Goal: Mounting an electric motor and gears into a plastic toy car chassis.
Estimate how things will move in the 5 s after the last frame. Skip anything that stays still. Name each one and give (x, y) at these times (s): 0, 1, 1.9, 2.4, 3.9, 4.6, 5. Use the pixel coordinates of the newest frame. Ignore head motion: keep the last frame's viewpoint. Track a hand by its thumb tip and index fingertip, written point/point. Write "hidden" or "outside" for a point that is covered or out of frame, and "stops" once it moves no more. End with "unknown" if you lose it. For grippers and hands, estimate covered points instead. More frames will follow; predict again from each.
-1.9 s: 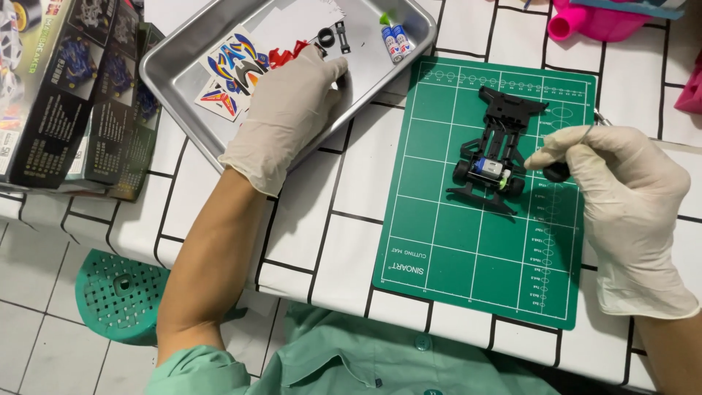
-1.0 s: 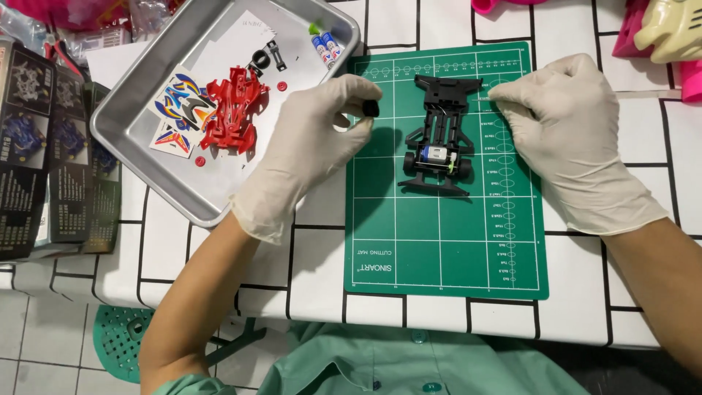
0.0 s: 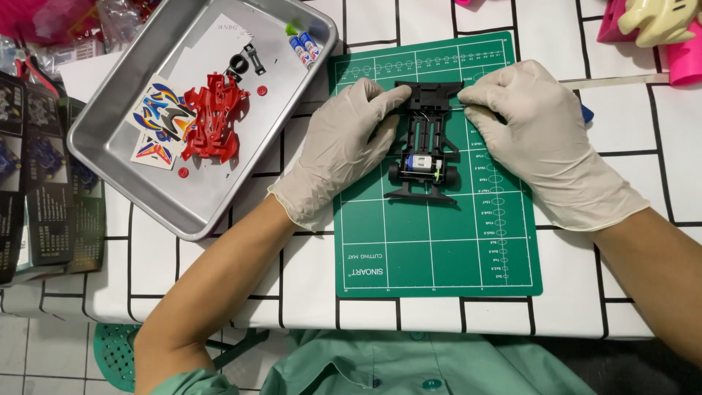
black toy car chassis with motor: (424, 143) (427, 159) stops
left hand: (389, 118)/(405, 88) (404, 125)/(400, 110) (402, 131)/(406, 112) (404, 132)/(406, 112) (403, 128)/(405, 111) (401, 129)/(407, 107) (383, 133)/(397, 101)
right hand: (467, 108)/(464, 94) (465, 128)/(463, 109) (457, 136)/(453, 113) (457, 136)/(452, 113) (458, 133)/(457, 114) (453, 133)/(451, 114) (454, 134)/(451, 113)

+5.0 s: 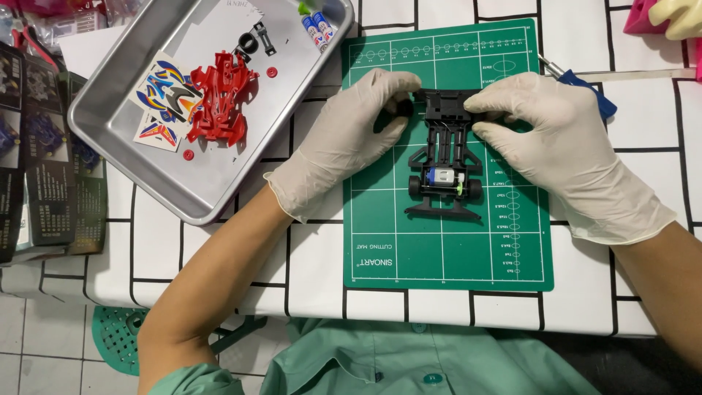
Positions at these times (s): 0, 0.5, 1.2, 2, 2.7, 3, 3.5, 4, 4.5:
small black wheel: (404, 108) (405, 114) (405, 114) (408, 119) (407, 120) (410, 120) stops
left hand: (397, 122)/(415, 87) (407, 122)/(418, 100) (411, 122)/(417, 102) (413, 129)/(417, 112) (414, 131)/(417, 112) (415, 131)/(421, 113) (416, 130)/(422, 107) (418, 126)/(423, 104) (420, 133)/(423, 97)

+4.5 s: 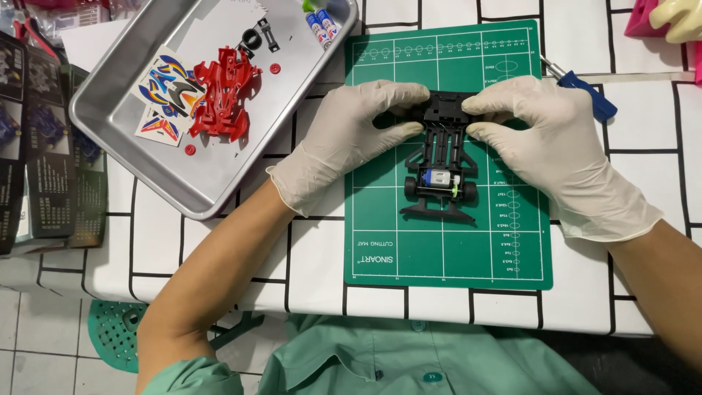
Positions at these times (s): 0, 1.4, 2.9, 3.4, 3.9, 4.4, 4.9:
left hand: (421, 131)/(425, 95) (416, 124)/(422, 104) (412, 125)/(413, 100) (414, 118)/(418, 102) stops

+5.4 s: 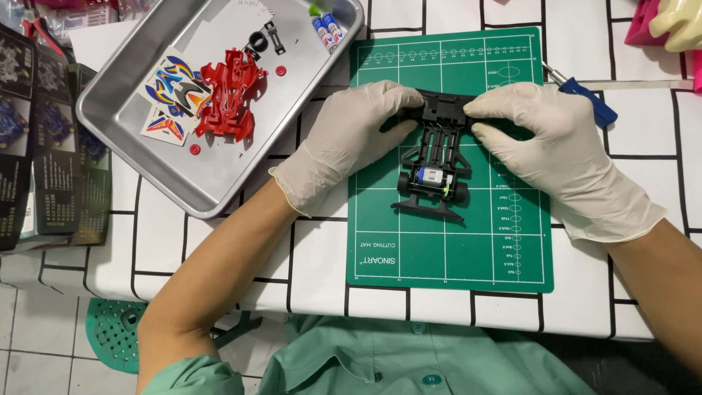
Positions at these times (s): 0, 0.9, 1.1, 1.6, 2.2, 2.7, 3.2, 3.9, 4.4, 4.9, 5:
black toy car chassis with motor: (437, 155) (444, 152) (446, 152) (455, 154) (469, 163) (485, 166) (487, 166) (489, 167) stops
black wheel with metal axle: (475, 122) (480, 113) (485, 113) (500, 119) (514, 125) (525, 123) (527, 121) (529, 121) stops
small black wheel: (411, 113) (420, 111) (424, 112) (431, 118) (446, 130) (454, 131) stops
black rubber tire ring: (258, 42) (258, 42) (258, 42) (258, 42) (258, 42) (258, 42) hidden hidden hidden (442, 132) (440, 131)
left hand: (412, 121)/(418, 105) (419, 122)/(433, 98) (420, 125)/(440, 100) (432, 127)/(448, 103) (443, 139)/(459, 112) (454, 152)/(461, 110) (301, 37)/outside (257, 65)/(272, 48) (347, 61)/(367, 39) (432, 142)/(441, 117) (430, 142)/(439, 116)
right hand: (473, 123)/(469, 109) (485, 127)/(487, 63) (488, 129)/(479, 66) (469, 136)/(464, 79) (462, 136)/(467, 75) (464, 136)/(472, 73) (462, 137)/(469, 74) (465, 140)/(473, 72) (468, 140)/(479, 71) (464, 136)/(478, 68) (463, 137)/(476, 67)

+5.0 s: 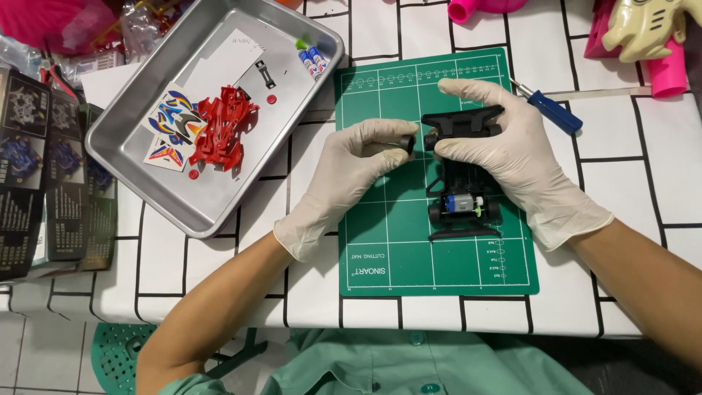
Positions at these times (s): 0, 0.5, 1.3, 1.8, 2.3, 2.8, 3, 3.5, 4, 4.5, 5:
small black wheel: (430, 143) (423, 148) (420, 154) (419, 154) (421, 151) (419, 153) (419, 153) (420, 153) (421, 153) (422, 148) (420, 146)
left hand: (406, 154)/(413, 131) (414, 161)/(415, 141) (416, 168)/(412, 148) (417, 168)/(410, 148) (419, 168)/(413, 146) (420, 169)/(411, 148) (418, 168)/(411, 148) (420, 171)/(409, 148) (418, 167)/(412, 148) (422, 166)/(418, 139) (421, 162)/(421, 139)
right hand: (434, 148)/(442, 86) (426, 154)/(435, 91) (423, 157)/(432, 100) (424, 157)/(434, 101) (426, 156)/(432, 104) (426, 156)/(434, 104) (425, 158)/(434, 104) (426, 157)/(435, 105) (427, 157)/(433, 106) (430, 152)/(440, 102) (429, 150)/(437, 99)

